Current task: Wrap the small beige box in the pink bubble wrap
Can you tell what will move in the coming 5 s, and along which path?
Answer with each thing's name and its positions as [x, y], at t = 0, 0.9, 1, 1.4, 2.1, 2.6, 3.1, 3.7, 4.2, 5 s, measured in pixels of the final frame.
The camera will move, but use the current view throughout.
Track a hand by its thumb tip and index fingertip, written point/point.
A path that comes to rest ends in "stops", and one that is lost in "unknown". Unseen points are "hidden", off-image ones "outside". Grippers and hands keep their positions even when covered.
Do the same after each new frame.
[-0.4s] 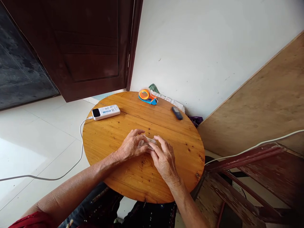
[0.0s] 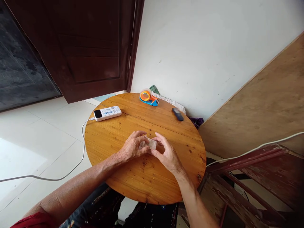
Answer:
left hand: [148, 147]/[148, 143] [146, 146]/[148, 143] [146, 145]/[148, 143] [144, 142]/[147, 140] [141, 140]/[143, 138] [143, 142]/[147, 140] stops
right hand: [152, 148]/[155, 133] [154, 149]/[149, 143] [153, 149]/[149, 144] [153, 149]/[155, 143] [158, 149]/[157, 141] [153, 150]/[152, 143] [156, 150]/[156, 143] [152, 150]/[149, 145] [158, 149]/[154, 144] [162, 147]/[158, 144]

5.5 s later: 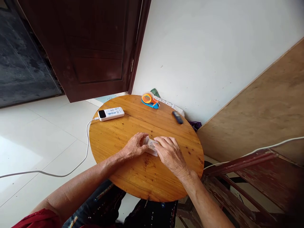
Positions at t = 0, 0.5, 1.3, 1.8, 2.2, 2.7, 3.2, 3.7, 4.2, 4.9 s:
pink bubble wrap sheet: [151, 146] [152, 146] [151, 149] [151, 150] [155, 146] [152, 146] [148, 143] [150, 142] [148, 153] [147, 147]
small beige box: hidden hidden hidden hidden [153, 153] [153, 153] [153, 153] [153, 153] [153, 153] [160, 149]
left hand: [147, 147]/[149, 136] [147, 149]/[149, 133] [149, 147]/[152, 135] [147, 143]/[152, 133] [143, 138]/[147, 129] [152, 142]/[146, 134] [139, 132]/[137, 130] [140, 133]/[141, 130] [143, 148]/[138, 155] [142, 168]/[150, 141]
right hand: [157, 146]/[153, 146] [161, 136]/[158, 138] [165, 123]/[164, 126] [155, 134]/[157, 136] [166, 134]/[165, 137] [155, 137]/[154, 138] [163, 134]/[160, 136] [165, 135]/[164, 133] [158, 171]/[153, 174] [158, 153]/[160, 143]

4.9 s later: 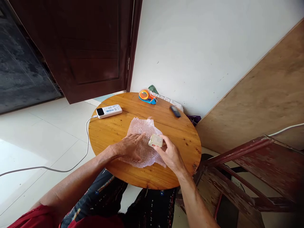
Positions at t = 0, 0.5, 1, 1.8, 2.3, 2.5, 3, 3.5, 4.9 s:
small beige box: [156, 141] [178, 143] [178, 143] [178, 143] [178, 142] [180, 142] [152, 139] [149, 143] [148, 142]
left hand: [140, 161]/[147, 135] [144, 169]/[150, 147] [147, 171]/[154, 146] [157, 166]/[158, 155] [159, 172]/[159, 159] [159, 172]/[160, 158] [159, 174]/[159, 159] [139, 155]/[140, 154] [139, 155]/[139, 153]
right hand: [155, 145]/[157, 136] [180, 144]/[183, 134] [135, 141]/[134, 144] [159, 151]/[155, 143] [176, 143]/[179, 133] [175, 142]/[178, 136] [150, 141]/[151, 136] [148, 147]/[148, 138] [147, 146]/[148, 135]

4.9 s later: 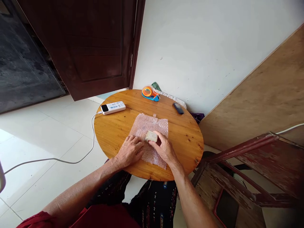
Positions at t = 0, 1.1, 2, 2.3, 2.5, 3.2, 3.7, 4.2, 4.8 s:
pink bubble wrap sheet: [149, 140] [146, 137] [148, 131] [148, 131] [148, 130] [148, 131] [151, 132] stops
left hand: [142, 150]/[142, 147] [142, 161]/[146, 152] [146, 143]/[148, 143] [146, 142]/[148, 142] [149, 140]/[149, 140] [151, 137]/[149, 139] [149, 138]/[149, 138] [150, 136]/[150, 136] [143, 134]/[146, 130]
right hand: [150, 141]/[151, 131] [156, 162]/[152, 160] [156, 151]/[156, 141] [162, 153]/[156, 144] [159, 147]/[157, 139] [160, 137]/[159, 143] [161, 138]/[162, 144] [167, 138]/[168, 138] [153, 143]/[149, 139]

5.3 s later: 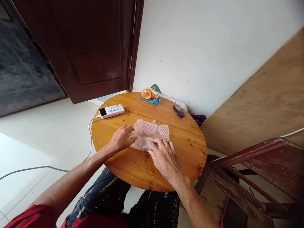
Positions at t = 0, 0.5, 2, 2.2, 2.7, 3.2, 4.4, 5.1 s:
pink bubble wrap sheet: [150, 135] [152, 140] [149, 145] [149, 142] [149, 142] [152, 144] [153, 140] [149, 136]
left hand: [136, 137]/[135, 131] [145, 147]/[148, 134] [134, 176]/[136, 167] [140, 169]/[144, 160] [140, 158]/[145, 159] [143, 156]/[146, 157] [149, 146]/[148, 146] [151, 144]/[150, 143]
right hand: [151, 149]/[147, 142] [168, 141]/[162, 137] [154, 170]/[150, 167] [155, 163]/[151, 165] [153, 150]/[150, 141] [152, 150]/[149, 142] [160, 149]/[160, 153] [153, 154]/[148, 152]

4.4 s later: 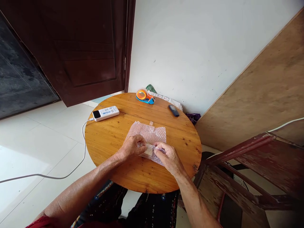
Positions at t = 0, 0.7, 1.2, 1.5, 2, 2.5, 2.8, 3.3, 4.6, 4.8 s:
pink bubble wrap sheet: [148, 141] [144, 137] [141, 137] [140, 136] [141, 137] [146, 137] [148, 140] [153, 141] stops
left hand: [145, 147]/[144, 147] [147, 146]/[146, 144] [126, 141]/[127, 137] [128, 142]/[126, 140] [129, 141]/[128, 142] [142, 144]/[142, 144] [139, 149]/[148, 147] [146, 151]/[148, 152] [149, 153]/[152, 145] [149, 153]/[151, 145]
right hand: [156, 150]/[156, 154] [149, 155]/[144, 153] [143, 152]/[142, 148] [143, 151]/[140, 144] [144, 152]/[143, 146] [146, 153]/[145, 148] [156, 151]/[149, 146] [161, 149]/[164, 141] [159, 145]/[160, 141] [156, 141]/[158, 141]

